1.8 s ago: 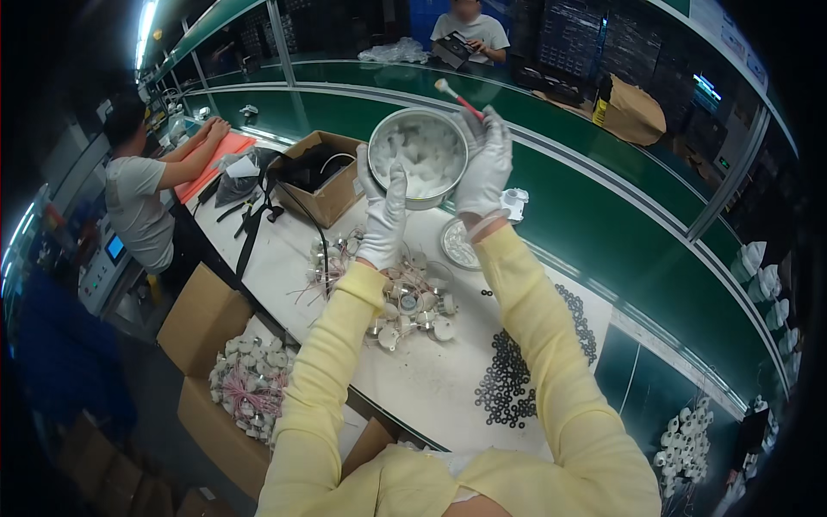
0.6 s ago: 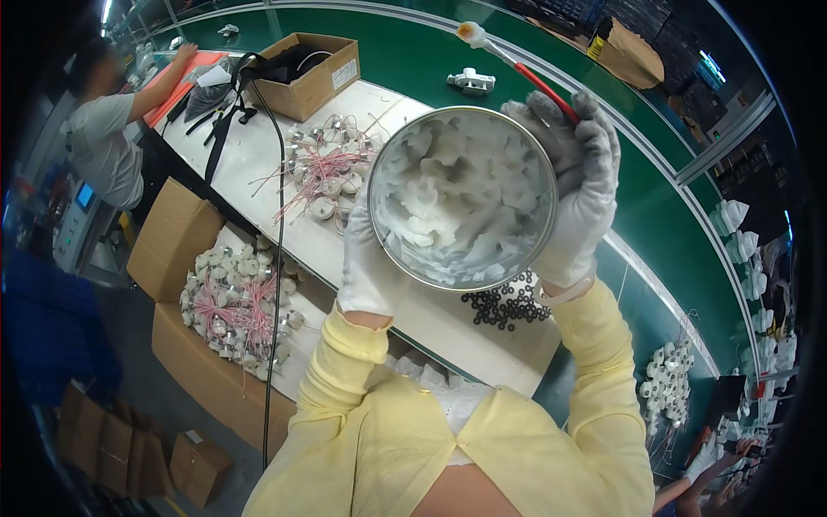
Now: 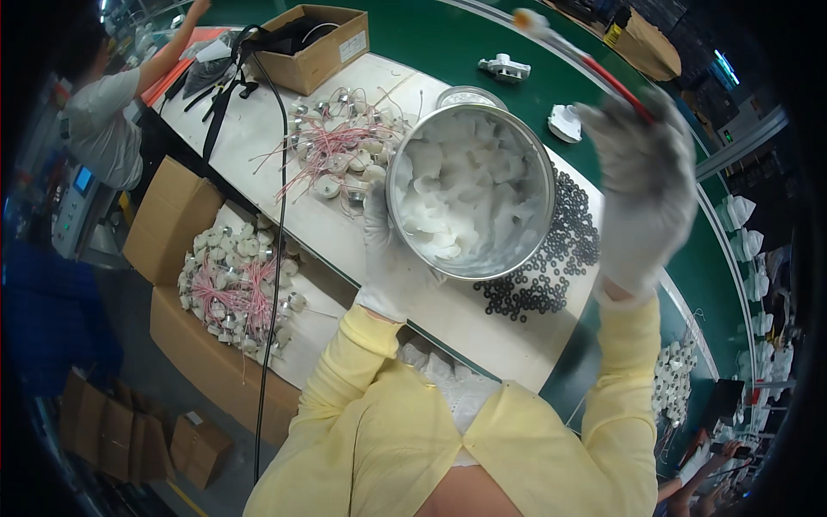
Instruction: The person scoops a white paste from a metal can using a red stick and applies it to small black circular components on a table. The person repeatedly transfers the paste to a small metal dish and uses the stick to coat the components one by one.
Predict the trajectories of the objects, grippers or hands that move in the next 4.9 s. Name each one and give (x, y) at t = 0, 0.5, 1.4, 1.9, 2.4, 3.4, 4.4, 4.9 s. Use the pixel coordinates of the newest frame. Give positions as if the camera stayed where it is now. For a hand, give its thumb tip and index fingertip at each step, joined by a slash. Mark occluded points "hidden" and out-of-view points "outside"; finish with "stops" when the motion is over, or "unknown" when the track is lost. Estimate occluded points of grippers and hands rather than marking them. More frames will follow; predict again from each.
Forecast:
metal can of white paste: (470, 193) (428, 211) hidden hidden hidden hidden hidden hidden
red-handled brush stick: (588, 63) (480, 233) (447, 232) (439, 240) (437, 249) (429, 267) (424, 257) (425, 252)
left hand: (368, 203)/(425, 170) (341, 219)/(380, 184) unknown
right hand: (681, 146)/(641, 87) (527, 279)/(514, 249) (496, 271)/(470, 221) (486, 280)/(462, 234) (471, 289)/(453, 244) (442, 292)/(425, 271) (440, 274)/(418, 276) (448, 268)/(424, 268)

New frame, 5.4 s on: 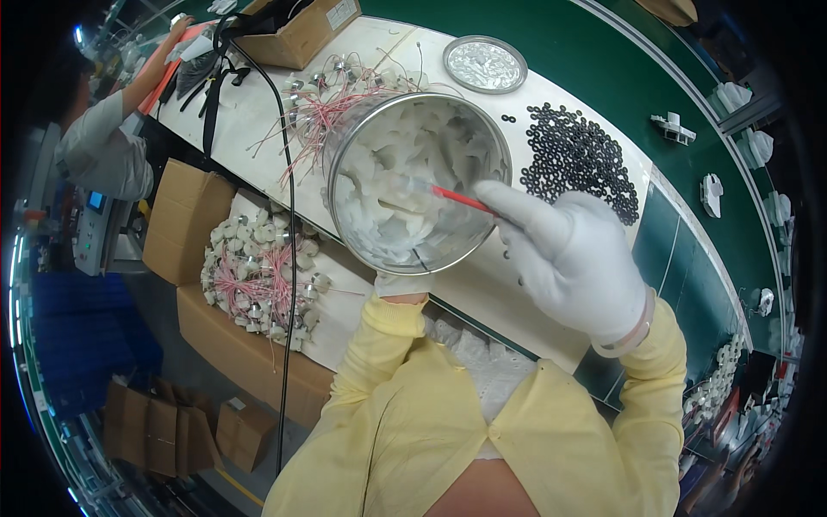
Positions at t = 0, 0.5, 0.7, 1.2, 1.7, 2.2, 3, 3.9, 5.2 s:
metal can of white paste: hidden hidden hidden hidden (429, 177) (435, 178) (441, 202) (425, 210) (439, 210)
red-handled brush stick: (459, 199) (453, 195) (455, 201) (464, 217) hidden hidden (478, 238) (458, 250) (475, 254)
right hand: (512, 232)/(485, 195) (500, 221)/(475, 189) (492, 222)/(479, 202) (487, 241)/(472, 210) (453, 215)/(455, 203) (462, 210)/(477, 206) (669, 73)/(677, 63) (677, 143)/(675, 133) (670, 212)/(652, 217)

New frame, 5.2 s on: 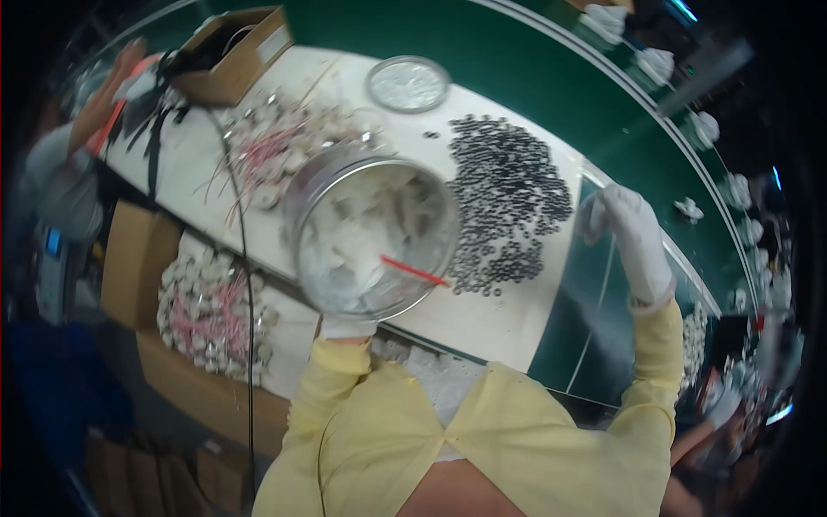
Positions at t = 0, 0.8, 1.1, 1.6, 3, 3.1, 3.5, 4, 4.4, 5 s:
metal can of white paste: (371, 233) (388, 223) (391, 220) (389, 219) (383, 218) (379, 217) (378, 222) stops
red-handled brush stick: (411, 270) (369, 254) (390, 250) (384, 252) (371, 224) (373, 223) (380, 229) (377, 249) (367, 261) (348, 270)
left hand: (283, 242)/(317, 205) (290, 251)/(323, 203) (292, 232)/(336, 192) (293, 235)/(335, 195) (293, 235)/(343, 193) (293, 233)/(342, 192) (291, 236)/(330, 196) (297, 245)/(320, 199) (299, 242)/(321, 197) (305, 222)/(334, 184)
right hand: (598, 198)/(580, 206) (399, 290)/(393, 273) (445, 252)/(445, 251) (433, 262)/(435, 266) (431, 236)/(431, 238) (431, 234)/(432, 238) (436, 242)/(435, 244) (431, 266)/(429, 261) (418, 282)/(421, 275) (384, 292)/(400, 282)

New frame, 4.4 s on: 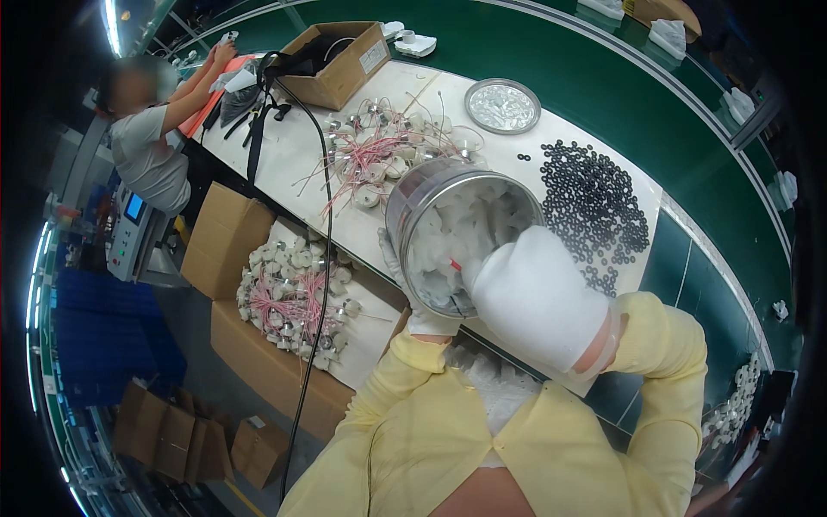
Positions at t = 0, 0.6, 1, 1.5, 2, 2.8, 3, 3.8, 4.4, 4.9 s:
metal can of white paste: (465, 238) (465, 236) (460, 231) (443, 191) (461, 178) (479, 241) (470, 226) (467, 229) (470, 225) (470, 277)
red-handled brush stick: (457, 266) (439, 271) (459, 242) (454, 163) (475, 206) (430, 182) (422, 188) (441, 170) (474, 168) hidden
left hand: (394, 241)/(419, 204) (403, 223)/(433, 193) (399, 230)/(425, 207) (382, 214)/(422, 194) (483, 238)/(469, 215) (446, 232)/(457, 188) (413, 249)/(446, 195) (405, 240)/(423, 211) (383, 225)/(425, 206) (447, 303)/(449, 236)
right hand: (500, 292)/(504, 287) (469, 297)/(485, 290) (492, 265)/(506, 257) (504, 163)/(512, 146) (530, 198)/(520, 191) (492, 164)/(454, 153) (488, 174)/(449, 163) (490, 165)/(460, 151) (518, 159)/(513, 150) (568, 217)/(579, 196)

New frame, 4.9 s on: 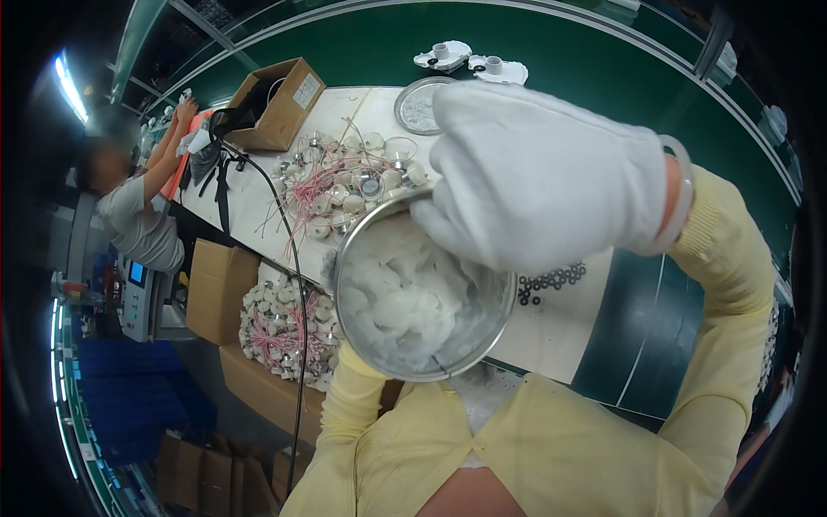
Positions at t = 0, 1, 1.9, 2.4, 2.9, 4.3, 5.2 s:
metal can of white paste: (424, 284) (447, 293) (414, 231) (407, 227) (410, 207) (413, 214) (427, 222)
red-handled brush stick: hidden hidden (444, 178) (435, 187) (422, 187) (461, 170) (443, 198)
left hand: (404, 314)/(397, 249) (391, 286)/(416, 223) (310, 218)/(362, 188) (308, 217)/(358, 187) (309, 220)/(369, 179) (314, 235)/(363, 188) (323, 222)/(372, 192)
right hand: (472, 210)/(472, 187) (504, 226)/(554, 192) (484, 187)/(488, 177) (464, 199)/(469, 191) (447, 200)/(454, 193) (502, 184)/(494, 168) (469, 208)/(464, 200)

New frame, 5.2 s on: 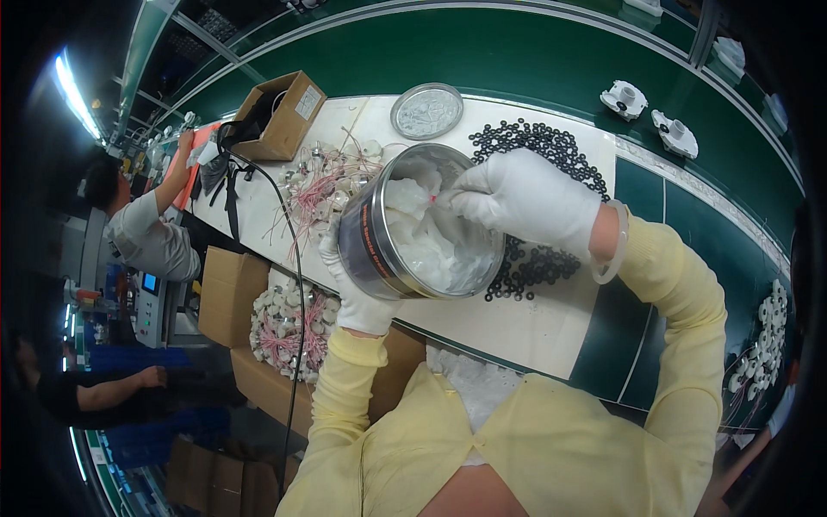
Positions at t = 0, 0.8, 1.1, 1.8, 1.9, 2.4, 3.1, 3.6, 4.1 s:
metal can of white paste: (424, 222) (416, 228) (420, 225) (419, 229) (419, 229) (412, 227) (418, 239) (416, 245) (409, 241)
red-handled brush stick: (435, 198) (433, 198) (438, 189) (421, 188) (422, 188) (443, 176) (409, 203) stops
left hand: (324, 224)/(371, 195) (311, 235)/(363, 195) (323, 229)/(367, 197) (321, 241)/(371, 204) (319, 239)/(370, 202) (322, 241)/(369, 209) (328, 242)/(374, 209) (333, 249)/(380, 214) (324, 249)/(369, 213)
right hand: (460, 206)/(456, 199) (459, 201)/(450, 194) (475, 188)/(467, 183) (443, 185)/(427, 184) (444, 185)/(429, 184) (477, 176)/(468, 173) (436, 208)/(437, 197) (437, 215)/(435, 211) (428, 204)/(424, 208)

